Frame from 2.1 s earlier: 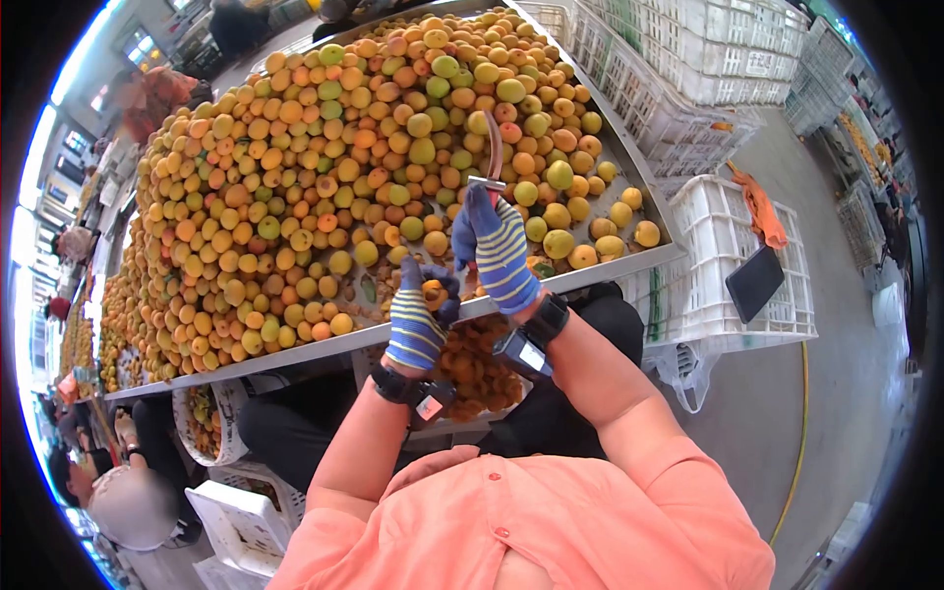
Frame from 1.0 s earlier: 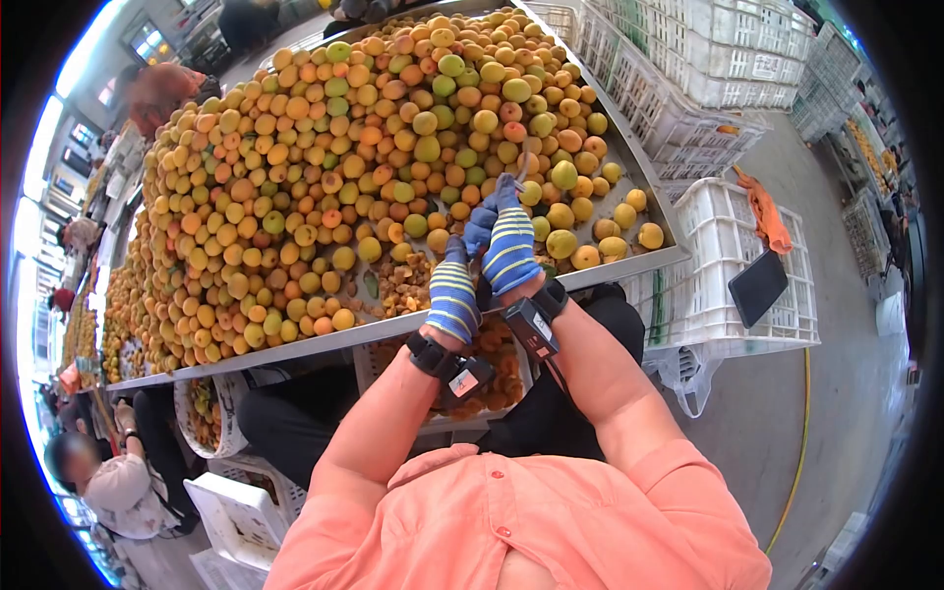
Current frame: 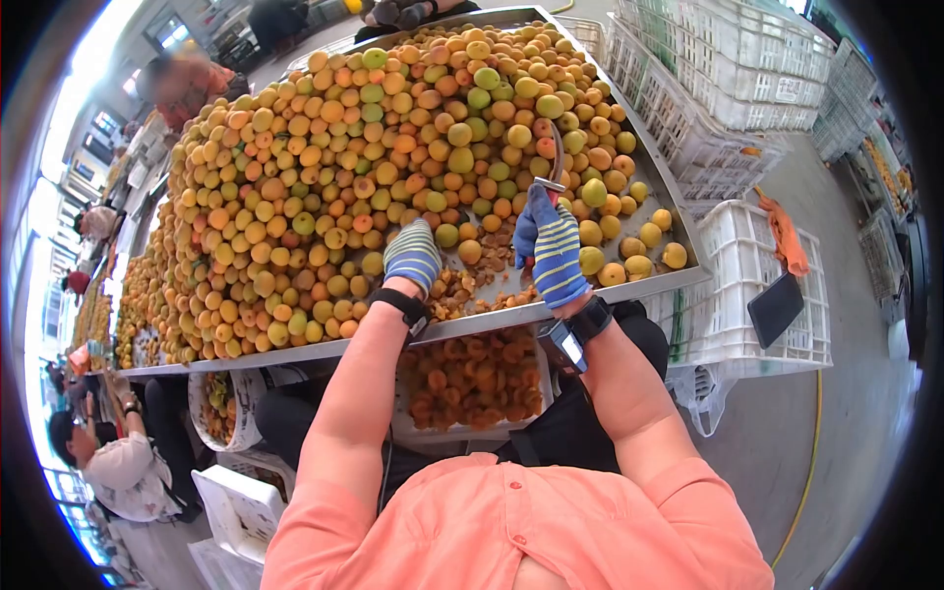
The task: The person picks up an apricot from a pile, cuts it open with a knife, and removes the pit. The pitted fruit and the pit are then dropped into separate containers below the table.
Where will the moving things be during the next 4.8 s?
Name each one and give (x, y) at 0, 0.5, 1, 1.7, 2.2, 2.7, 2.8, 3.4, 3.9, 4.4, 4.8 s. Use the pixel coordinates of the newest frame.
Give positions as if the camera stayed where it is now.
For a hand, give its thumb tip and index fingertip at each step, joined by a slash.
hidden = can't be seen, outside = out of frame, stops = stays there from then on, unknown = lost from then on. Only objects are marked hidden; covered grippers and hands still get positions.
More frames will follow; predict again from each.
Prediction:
curved knife with red handle: (552, 180) (528, 188) (503, 201) (477, 219) (444, 270) (447, 272) (443, 267) (446, 276) (447, 273) (442, 274) (435, 273)
yellow apricot: (400, 256) (400, 256) (400, 256) (401, 250) (416, 262) (415, 259) (417, 253) (423, 263) (424, 256) (421, 260) (412, 249)
left hand: (435, 250)/(422, 234) (477, 368)/(474, 370) (380, 262)/(384, 242) (387, 243)/(409, 239) (396, 258)/(414, 238) (406, 252)/(410, 232) (391, 247)/(413, 232) (398, 250)/(442, 248) (404, 245)/(446, 249) (432, 258)/(430, 244) (395, 262)/(408, 244)
right hand: (539, 185)/(534, 216) (532, 197)/(516, 226) (499, 214)/(498, 234) (480, 236)/(475, 254) (446, 291)/(460, 289) (446, 291)/(461, 292) (445, 284)/(460, 283) (447, 289)/(455, 272) (452, 287)/(466, 284) (441, 298)/(451, 296) (438, 301)/(452, 300)

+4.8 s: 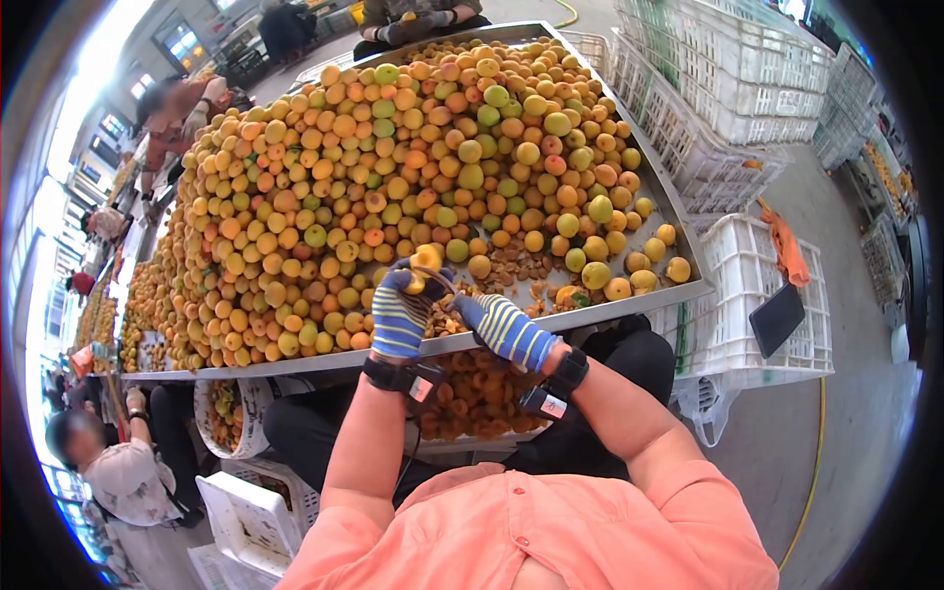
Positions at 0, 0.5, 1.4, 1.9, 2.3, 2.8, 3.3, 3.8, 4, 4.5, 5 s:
curved knife with red handle: (447, 288) (485, 246) (570, 217) (567, 214) (563, 222) (529, 203) (454, 296) (479, 255) (480, 255) (474, 254) (458, 286)
yellow apricot: (425, 264) (454, 291) (516, 323) (519, 325) (512, 318) (483, 299) (460, 336) hidden hidden hidden hidden
yellow apricot: (381, 276) (381, 276) (381, 276) (381, 276) (381, 276) (381, 276) (381, 276) (381, 276) (386, 275) (399, 272) (431, 282)
left hand: (409, 276)/(421, 259) (438, 292)/(452, 264) (483, 277)/(521, 287) (492, 276)/(514, 295) (486, 273)/(507, 295) (453, 261)/(489, 280) (441, 295)/(474, 305) (451, 366)/(464, 369) (393, 289)/(391, 275) (409, 275)/(402, 262) (416, 278)/(436, 269)
right hand: (450, 315)/(463, 314) (474, 272)/(489, 270) (552, 216)/(537, 247) (553, 210)/(546, 244) (552, 216)/(546, 248) (511, 217)/(506, 236) (461, 308)/(464, 288) (474, 272)/(488, 255) (474, 273)/(487, 256) (474, 269)/(490, 263) (462, 304)/(471, 303)

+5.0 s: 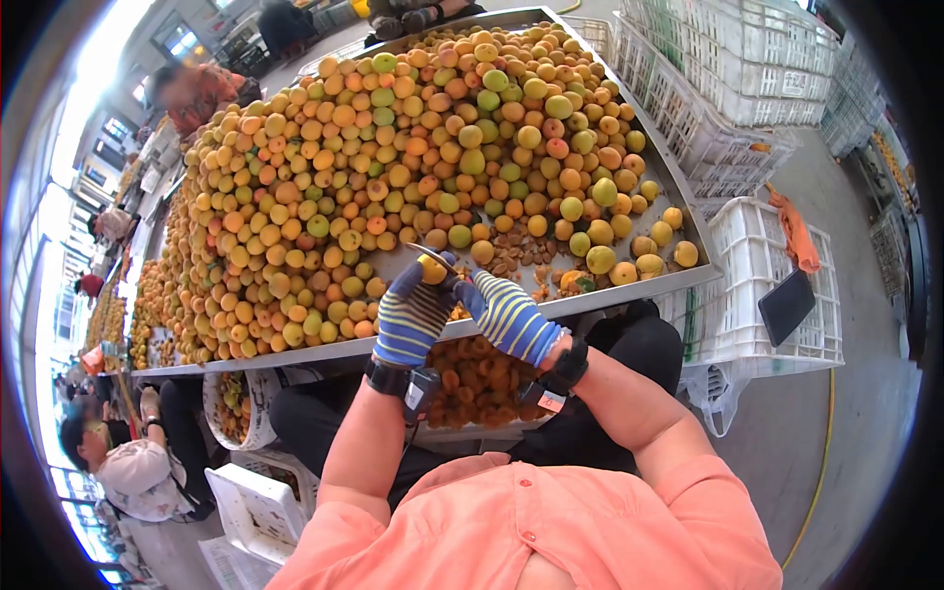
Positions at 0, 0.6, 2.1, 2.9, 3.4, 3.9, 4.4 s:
curved knife with red handle: (457, 271) (470, 269) (463, 276) (461, 279) (457, 281) (455, 275) (492, 233)
yellow apricot: (431, 268) (428, 266) (438, 262) (440, 268) (437, 272) (434, 262) (470, 263)
left hand: (414, 264)/(435, 254) (441, 287)/(423, 242) (419, 250)/(458, 253) (451, 263)/(456, 257) (447, 271)/(441, 248) (440, 262)/(420, 229) (473, 266)/(469, 248)
right hand: (461, 289)/(471, 288) (476, 285)/(481, 282) (466, 292)/(470, 274) (465, 298)/(470, 290) (455, 288)/(464, 323) (456, 299)/(463, 305) (487, 249)/(480, 255)

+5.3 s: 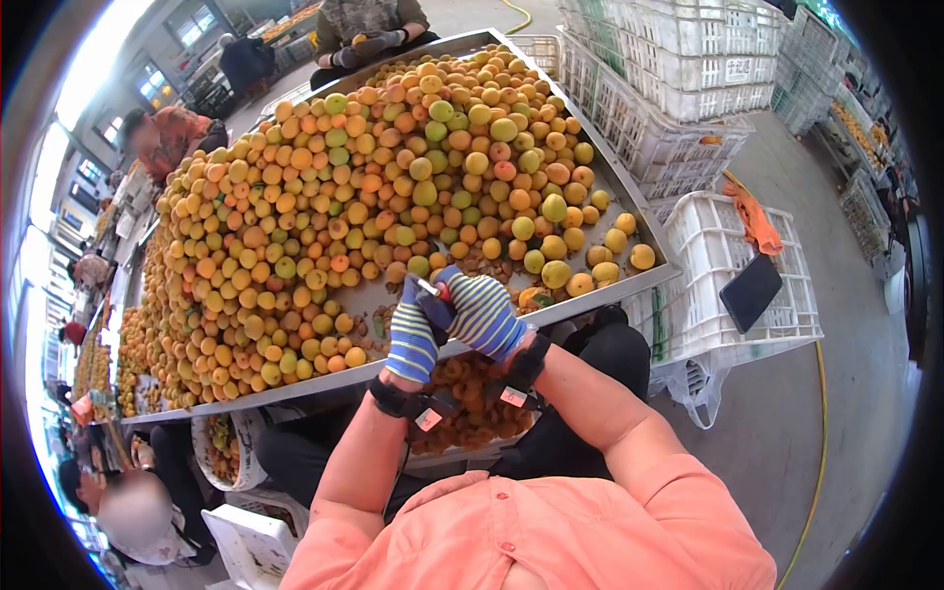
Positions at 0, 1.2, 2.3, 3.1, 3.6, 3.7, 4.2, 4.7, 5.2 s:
curved knife with red handle: (428, 286) (493, 219) (508, 227) (505, 210) (496, 214) (495, 215) (508, 229) (456, 218) (421, 272)
yellow apricot: hidden (448, 319) (460, 312) (460, 312) (462, 308) (463, 308) (460, 309) (413, 287) (423, 283)
left hand: (412, 275)/(435, 277) (424, 289)/(454, 306) (428, 284)/(461, 297) (421, 278)/(464, 288) (430, 273)/(467, 295) (433, 270)/(467, 298) (425, 281)/(459, 290) (378, 264)/(423, 282) (404, 274)/(424, 278)
right hand: (423, 293)/(445, 289) (473, 219)/(470, 252) (496, 220)/(497, 257) (486, 207)/(485, 248) (474, 214)/(468, 246) (473, 215)/(469, 250) (494, 220)/(492, 253) (433, 248)/(437, 251) (414, 299)/(419, 265)

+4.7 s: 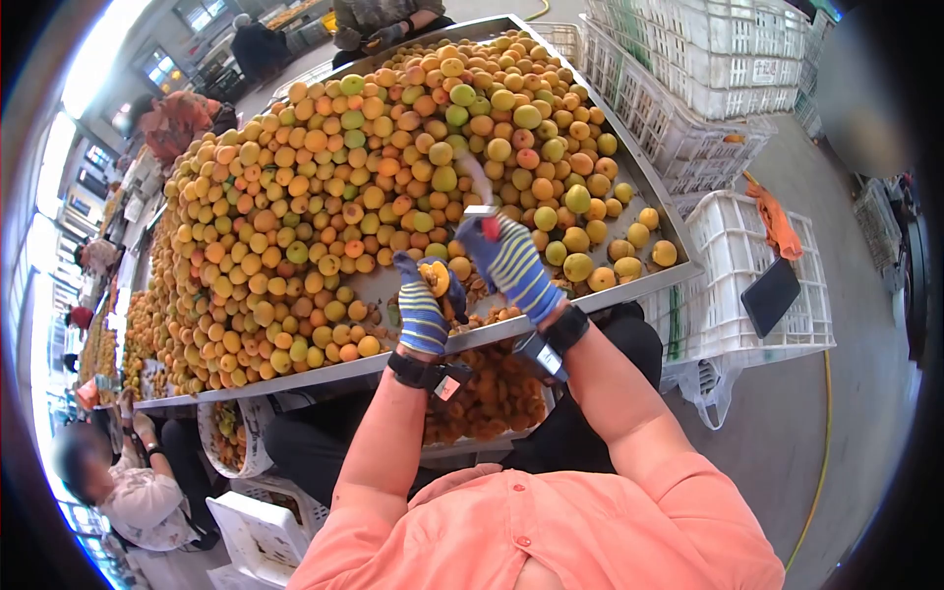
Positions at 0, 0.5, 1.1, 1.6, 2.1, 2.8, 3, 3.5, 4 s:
curved knife with red handle: (482, 206) (444, 262) (433, 270) (448, 244) (472, 228) (437, 269) (440, 269) (435, 285) (435, 287)
yellow apricot: (434, 277) (444, 274) (438, 287) (436, 316) (451, 267) (454, 400) hidden hidden hidden
brownish apricot: hidden (351, 334) (351, 334) (351, 334) (351, 334) (351, 334) (351, 334) (262, 362) (192, 384)
left hand: (398, 252)/(444, 272) (425, 263)/(445, 268) (429, 284)/(431, 260) (422, 273)/(438, 264) (419, 266)/(422, 258) (438, 375)/(462, 378) (414, 383)/(427, 382) (353, 338)/(359, 320) (196, 388)/(189, 383)
right hand: (458, 238)/(461, 241) (435, 290)/(441, 254) (426, 306)/(428, 289) (438, 268)/(430, 272) (461, 252)/(446, 257) (438, 291)/(451, 286) (440, 286)/(453, 281) (440, 301)/(455, 290) (436, 301)/(449, 289)

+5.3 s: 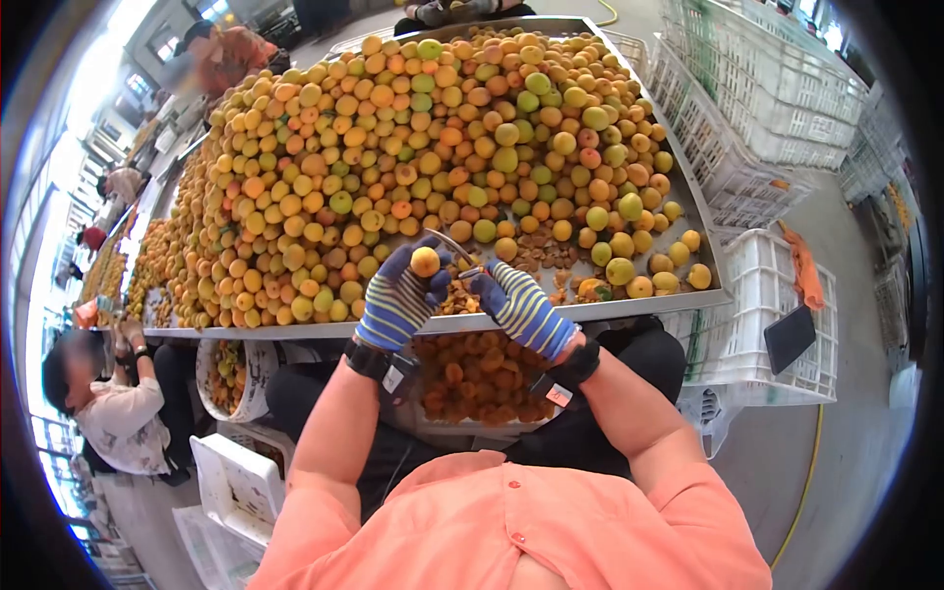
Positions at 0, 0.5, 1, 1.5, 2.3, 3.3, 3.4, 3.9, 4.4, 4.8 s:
curved knife with red handle: (472, 267) (491, 264) (496, 267) (492, 261) (494, 266) (488, 266) (488, 265) (488, 263) (484, 266) (494, 255)
orange apricot: (425, 261) (462, 254) (469, 255) (470, 244) (469, 252) (469, 253) (464, 249) (465, 247) (462, 246) (469, 236)
left hand: (406, 247)/(435, 247) (450, 246)/(487, 237) (456, 246)/(479, 242) (449, 228)/(491, 230) (479, 250)/(483, 252) (467, 245)/(486, 248) (469, 245)/(482, 244) (472, 244)/(480, 246) (470, 244)/(474, 240) (479, 241)/(474, 226)
right hand: (473, 282)/(477, 286) (489, 285)/(493, 288) (494, 285)/(499, 280) (490, 277)/(499, 271) (495, 283)/(503, 279) (489, 281)/(496, 269) (490, 282)/(496, 268) (492, 280)/(495, 269) (492, 267)/(496, 307) (495, 270)/(506, 272)

